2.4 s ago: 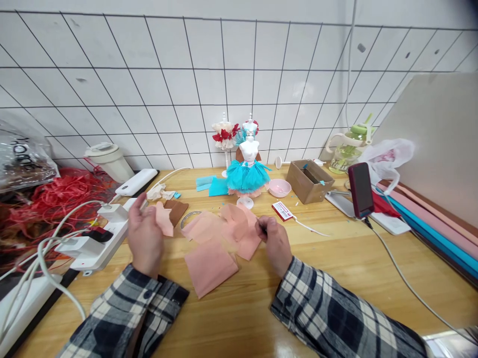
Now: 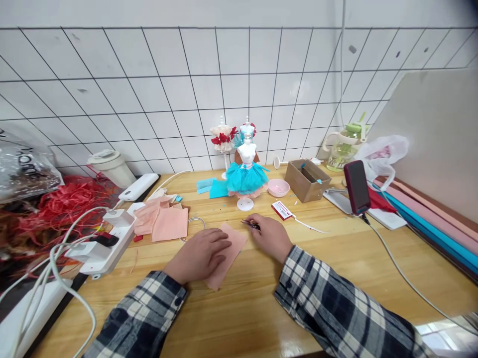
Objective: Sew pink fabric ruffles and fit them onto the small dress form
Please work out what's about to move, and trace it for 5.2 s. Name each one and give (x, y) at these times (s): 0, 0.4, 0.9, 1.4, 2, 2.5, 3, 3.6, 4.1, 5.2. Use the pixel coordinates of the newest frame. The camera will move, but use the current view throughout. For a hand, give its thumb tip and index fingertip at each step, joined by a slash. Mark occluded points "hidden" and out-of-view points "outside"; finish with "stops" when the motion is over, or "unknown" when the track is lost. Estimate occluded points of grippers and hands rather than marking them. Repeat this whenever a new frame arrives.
pink fabric sheet: (226, 255) (237, 238) (235, 228) (236, 228) (239, 228) (236, 226) (235, 232) stops
black thread snips: (252, 225) (266, 223) stops
left hand: (222, 255)/(232, 248) (236, 243)/(235, 229) (236, 256)/(235, 246) (230, 241)/(230, 244) (237, 248)/(237, 246) (232, 241)/(233, 244) (229, 242)/(233, 243) (235, 252)/(233, 250) (231, 246)/(232, 248) (232, 247)/(235, 247)
right hand: (252, 229)/(247, 223) (246, 242)/(242, 235) (248, 244)/(244, 246) (245, 240)/(246, 244) (249, 238)/(254, 244) (240, 251)/(241, 240) (240, 243)/(240, 241) (244, 241)/(238, 236) (240, 251)/(239, 238) (247, 240)/(239, 232)

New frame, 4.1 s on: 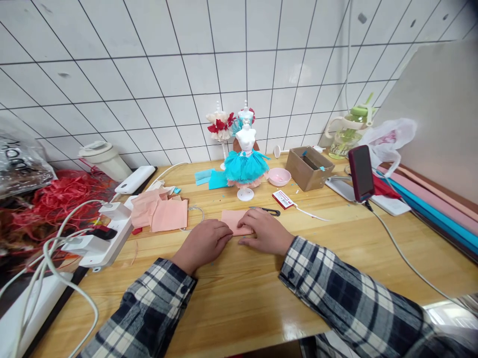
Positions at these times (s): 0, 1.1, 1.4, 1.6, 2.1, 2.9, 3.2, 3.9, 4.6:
pink fabric sheet: (235, 222) (235, 225) (235, 223) (235, 222) (234, 223) (236, 229) stops
left hand: (231, 236)/(232, 238) (233, 237)/(235, 237) (229, 234)/(235, 236) (228, 231)/(233, 233) (227, 231)/(231, 231) (229, 229)/(232, 226) (236, 239)/(237, 239) (232, 234)/(234, 234) (233, 231)/(233, 232)
right hand: (241, 241)/(239, 227) (247, 229)/(239, 222) (248, 226)/(242, 220) (242, 236)/(240, 227) (243, 233)/(241, 229) (249, 230)/(245, 231) (249, 231)/(245, 233) (244, 234)/(245, 234) (248, 231)/(244, 227)

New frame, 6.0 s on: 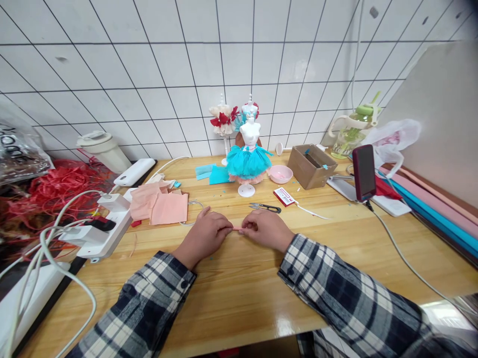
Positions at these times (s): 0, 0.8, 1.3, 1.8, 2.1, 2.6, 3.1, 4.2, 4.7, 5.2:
pink fabric sheet: (236, 229) (228, 214) (228, 217) (228, 215) (228, 213) (213, 203) (206, 201) (210, 206) stops
black thread snips: (266, 207) (266, 207) (266, 207) (266, 207) (266, 207) (266, 208) (245, 219) (236, 228) stops
left hand: (231, 229)/(234, 232) (235, 222)/(235, 221) (236, 221)/(234, 223) (237, 224)/(236, 223) (237, 225)/(235, 225) (222, 212)/(222, 213) (218, 210)/(216, 210) (223, 215)/(220, 215) (223, 216)/(221, 216) (225, 218)/(222, 219)
right hand: (241, 230)/(245, 230) (237, 219)/(240, 221) (234, 224)/(235, 228) (234, 225)/(238, 225) (236, 221)/(239, 220) (271, 210)/(276, 205) (246, 224)/(247, 220) (234, 226)/(235, 240) stops

